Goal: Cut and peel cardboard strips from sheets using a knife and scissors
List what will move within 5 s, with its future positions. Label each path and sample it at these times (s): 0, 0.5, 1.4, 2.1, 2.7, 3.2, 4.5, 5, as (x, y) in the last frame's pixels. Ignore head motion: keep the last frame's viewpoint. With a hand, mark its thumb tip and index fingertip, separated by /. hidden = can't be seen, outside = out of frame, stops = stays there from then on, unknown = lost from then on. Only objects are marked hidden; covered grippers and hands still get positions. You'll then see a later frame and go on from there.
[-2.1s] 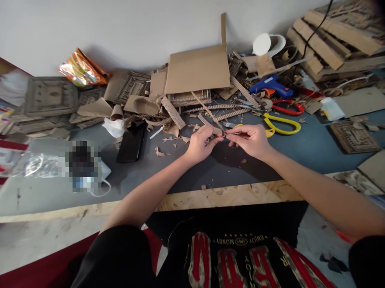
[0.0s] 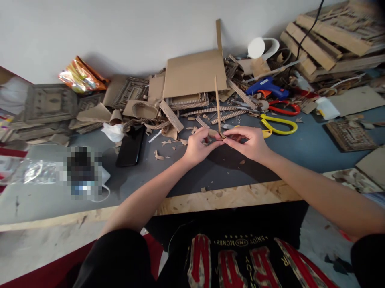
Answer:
narrow corrugated cardboard strip: (218, 107) (215, 120) (216, 120) (218, 121) (227, 118) (229, 128) (204, 92) (194, 108)
left hand: (224, 142)/(219, 138) (221, 140)/(219, 141) (219, 139)/(218, 142) (223, 141)/(221, 143) (224, 143)/(221, 146) (230, 170)/(235, 167) (220, 144)/(222, 120) (219, 138)/(217, 116)
right hand: (224, 141)/(222, 135) (224, 140)/(221, 136) (228, 140)/(223, 136) (226, 141)/(221, 138) (225, 141)/(224, 139) (228, 135)/(230, 118) (222, 145)/(218, 134) (226, 136)/(221, 133)

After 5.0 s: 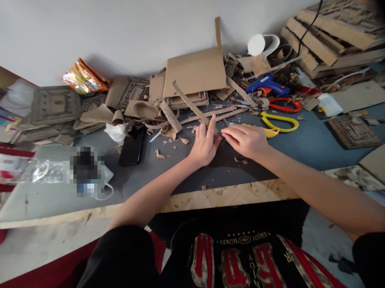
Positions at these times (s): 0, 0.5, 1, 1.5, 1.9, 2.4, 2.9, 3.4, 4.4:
narrow corrugated cardboard strip: (194, 107) (216, 92) (209, 110) (189, 122) (192, 124) (198, 119) (201, 117) (201, 115) (198, 114)
left hand: (219, 137)/(216, 115) (218, 136)/(211, 112) (215, 133)/(219, 128) (214, 134)/(220, 137) (216, 133)/(219, 139) (220, 136)/(222, 146) stops
right hand: (225, 135)/(221, 132) (222, 138)/(217, 132) (228, 132)/(223, 131) (225, 138)/(223, 137) (228, 138)/(224, 138) (227, 141)/(224, 143) stops

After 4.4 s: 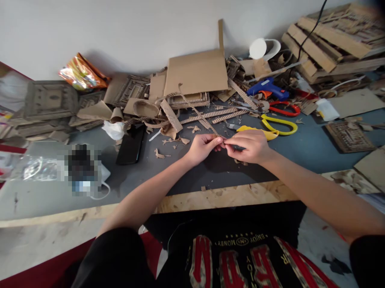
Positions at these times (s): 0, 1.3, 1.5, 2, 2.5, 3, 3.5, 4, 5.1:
narrow corrugated cardboard strip: (200, 115) (208, 120) (210, 122) (207, 114) (209, 114) (207, 122) (219, 135) (217, 149) (218, 169)
left hand: (224, 138)/(224, 146) (225, 142)/(214, 144) (227, 148)/(220, 146) (221, 140)/(220, 140) (212, 138)/(216, 130) (212, 127)/(213, 131) (220, 140)/(222, 143) (225, 150)/(225, 153) (226, 148)/(222, 147)
right hand: (228, 145)/(225, 145) (231, 144)/(230, 146) (230, 147)/(230, 150) (226, 137)/(223, 136) (222, 143)/(221, 129) (227, 136)/(224, 140) (235, 130)/(241, 113) (236, 124)/(237, 118) (224, 144)/(228, 127)

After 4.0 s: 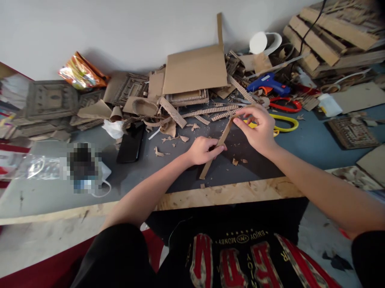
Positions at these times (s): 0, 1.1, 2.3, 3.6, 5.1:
narrow corrugated cardboard strip: (217, 146) (217, 166) (222, 168) (225, 175) (226, 175)
left hand: (224, 147)/(224, 151) (225, 145)/(222, 144) (227, 147)/(220, 147) (226, 144)/(224, 139) (227, 145)/(224, 141)
right hand: (235, 120)/(236, 114) (223, 141)/(227, 124) (224, 135)/(227, 123) (224, 140)/(226, 129) (228, 139)/(226, 142)

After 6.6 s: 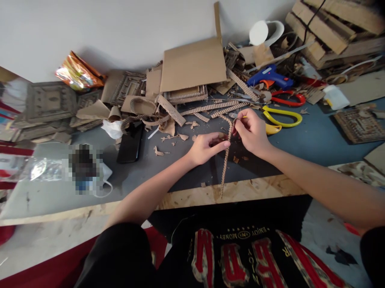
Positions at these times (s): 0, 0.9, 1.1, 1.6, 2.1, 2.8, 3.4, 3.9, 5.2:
narrow corrugated cardboard strip: (227, 152) (201, 127) (204, 126) (197, 120) (195, 113) (200, 114) (201, 120) (214, 114) (215, 116)
left hand: (231, 143)/(228, 142) (182, 110)/(188, 116) (191, 113)/(194, 114) (220, 132)/(216, 126) (222, 133)/(220, 128) (224, 138)/(224, 128) (223, 137)/(213, 143) (223, 145)/(224, 140) (219, 144)/(220, 144)
right hand: (233, 121)/(238, 123) (223, 147)/(217, 136) (225, 138)/(220, 134) (227, 137)/(222, 134) (227, 137)/(225, 138) (228, 141)/(226, 143) (229, 138)/(227, 140) (225, 144)/(223, 145) (224, 142)/(223, 144)

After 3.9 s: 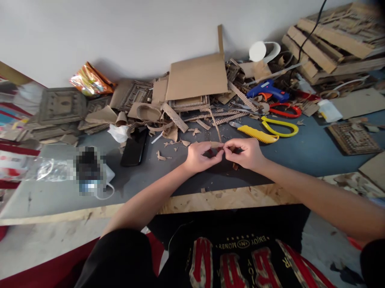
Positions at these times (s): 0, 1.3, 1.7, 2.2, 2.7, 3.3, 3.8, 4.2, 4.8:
left hand: (223, 152)/(224, 147) (219, 151)/(220, 151) (217, 145)/(219, 143) (219, 145)/(217, 148) (218, 148)/(219, 147) (219, 149)/(219, 148) stops
right hand: (225, 151)/(223, 152) (224, 149)/(223, 151) (229, 143)/(229, 147) (228, 148)/(227, 149) (225, 149)/(223, 148) stops

